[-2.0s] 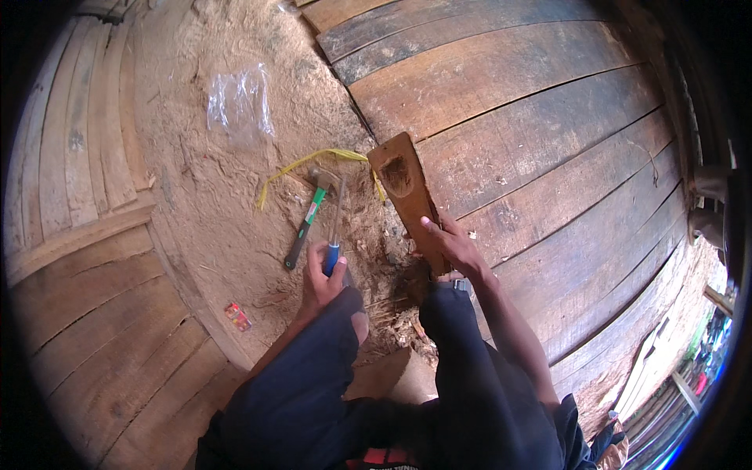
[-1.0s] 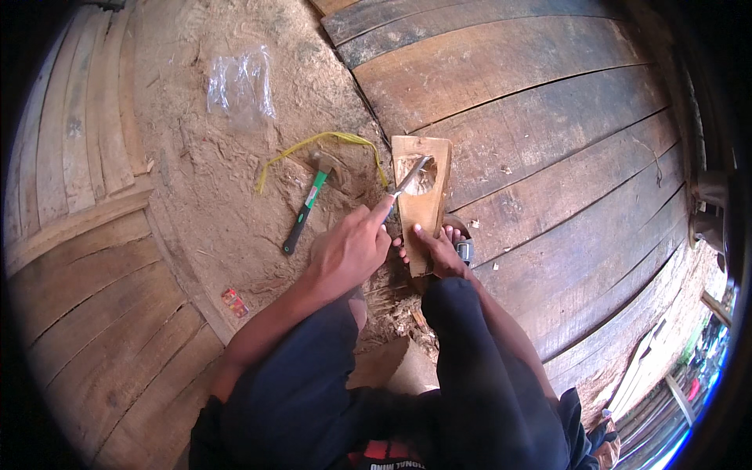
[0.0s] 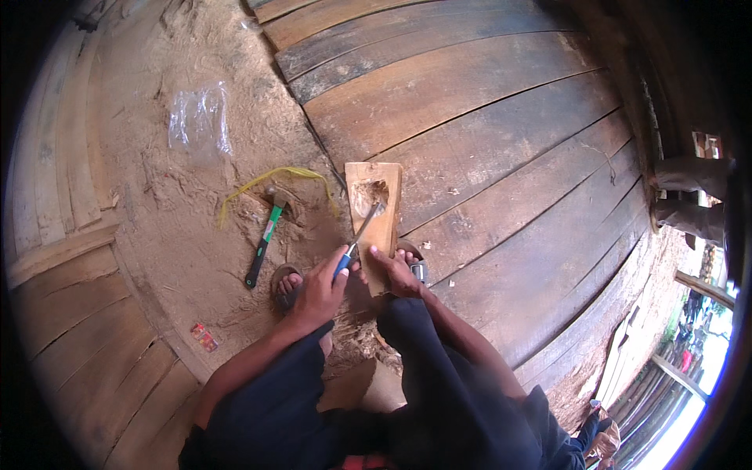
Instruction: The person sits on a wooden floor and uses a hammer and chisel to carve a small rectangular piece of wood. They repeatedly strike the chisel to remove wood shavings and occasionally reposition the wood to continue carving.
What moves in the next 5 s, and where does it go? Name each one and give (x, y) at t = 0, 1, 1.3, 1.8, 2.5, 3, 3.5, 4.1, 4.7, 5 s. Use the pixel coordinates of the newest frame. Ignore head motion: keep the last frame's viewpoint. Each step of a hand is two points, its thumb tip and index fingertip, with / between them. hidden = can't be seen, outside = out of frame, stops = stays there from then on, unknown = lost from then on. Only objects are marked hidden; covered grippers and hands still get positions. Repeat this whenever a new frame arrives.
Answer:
wooden block with carved hollow: (375, 223) (388, 216) (387, 219) (395, 217) (395, 221) (383, 222) (362, 197) (387, 214) stops
blue-handled chisel: (354, 242) (364, 236) (362, 237) (369, 236) (361, 240) (325, 248) (311, 240) (311, 241) (352, 253) (431, 182)
left hand: (349, 268)/(350, 245) (358, 255)/(360, 242) (355, 260)/(355, 238) (360, 248)/(369, 238) (348, 264)/(345, 241) (317, 275)/(314, 255) (305, 270)/(302, 252) (292, 272)/(291, 251) (363, 273)/(346, 235) (285, 253)/(271, 236)
right hand: (374, 246)/(360, 261) (379, 243)/(370, 258) (381, 243)/(369, 256) (386, 245)/(376, 257) (386, 246)/(374, 256) (381, 250)/(387, 241) (379, 221)/(384, 200) (413, 237)/(421, 227) (352, 265)/(344, 224) (423, 179)/(424, 159)

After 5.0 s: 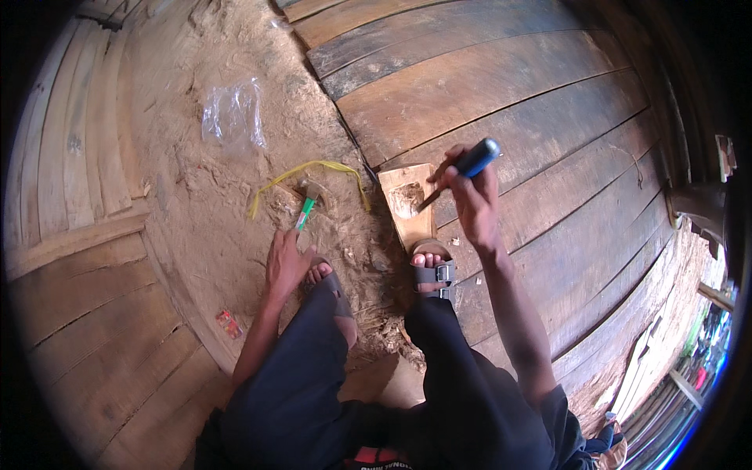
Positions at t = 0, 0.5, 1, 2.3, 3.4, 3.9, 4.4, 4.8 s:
blue-handled chisel: (451, 177) (454, 160) (449, 168) (453, 178) (448, 172) (449, 169) (446, 175) (413, 176)
green-handled claw hammer: (301, 223) (299, 224) (288, 225) (440, 173) (449, 112) (434, 145) (272, 232) (247, 333)
left hand: (310, 247)/(297, 231) (301, 247)/(292, 234) (292, 237)/(285, 232) (439, 193)/(438, 152) (452, 143)/(444, 104) (429, 156)/(423, 126) (276, 246)/(277, 234) (252, 342)/(252, 334)
right hand: (444, 174)/(444, 155) (453, 149)/(452, 139) (453, 148)/(451, 148) (433, 162)/(436, 171) (433, 157)/(434, 161) (440, 151)/(438, 154) (441, 174)/(453, 177) (406, 183)/(411, 161)

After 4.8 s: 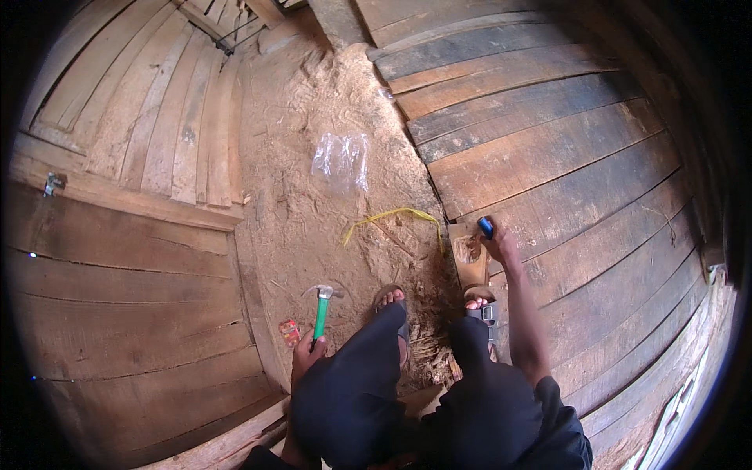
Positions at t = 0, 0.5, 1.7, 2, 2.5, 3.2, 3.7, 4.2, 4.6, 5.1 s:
blue-handled chisel: (483, 230) (464, 234) (478, 228) (479, 233) (480, 235) (479, 236) (481, 237) (477, 234) stops
green-handled claw hammer: (320, 329) (318, 304) (465, 175) (468, 175) (474, 190) (458, 220) (470, 219) (469, 212) stops
left hand: (323, 337)/(322, 332) (320, 313)/(322, 316) (471, 184)/(461, 173) (477, 183)/(465, 168) (476, 197)/(473, 179) (454, 227)/(459, 208) (462, 229)/(469, 208) (464, 224)/(475, 197) stops
right hand: (477, 236)/(483, 218) (459, 231)/(467, 219) (476, 209)/(470, 213) (478, 211)/(472, 220) (476, 217)/(471, 226) (473, 216)/(470, 222) (475, 218)/(470, 225) (469, 215)/(467, 228) stops

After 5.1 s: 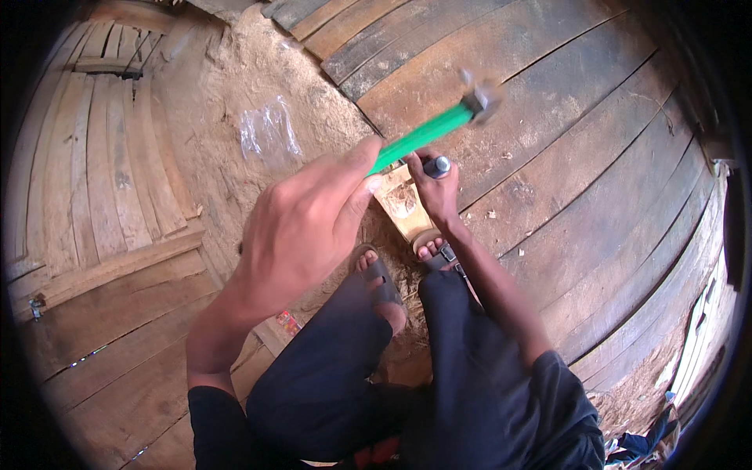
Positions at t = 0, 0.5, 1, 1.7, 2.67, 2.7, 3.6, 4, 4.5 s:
green-handled claw hammer: (375, 163) (374, 186) (362, 193) (373, 208) (367, 199) (369, 204) (359, 221) (364, 229) (375, 222)
left hand: (373, 188)/(377, 148) (367, 200)/(376, 161) (355, 203)/(353, 169) (364, 226)/(373, 190) (358, 224)/(361, 183) (358, 224)/(361, 185) (354, 236)/(359, 203) (358, 242)/(360, 207) (359, 239)/(367, 199)

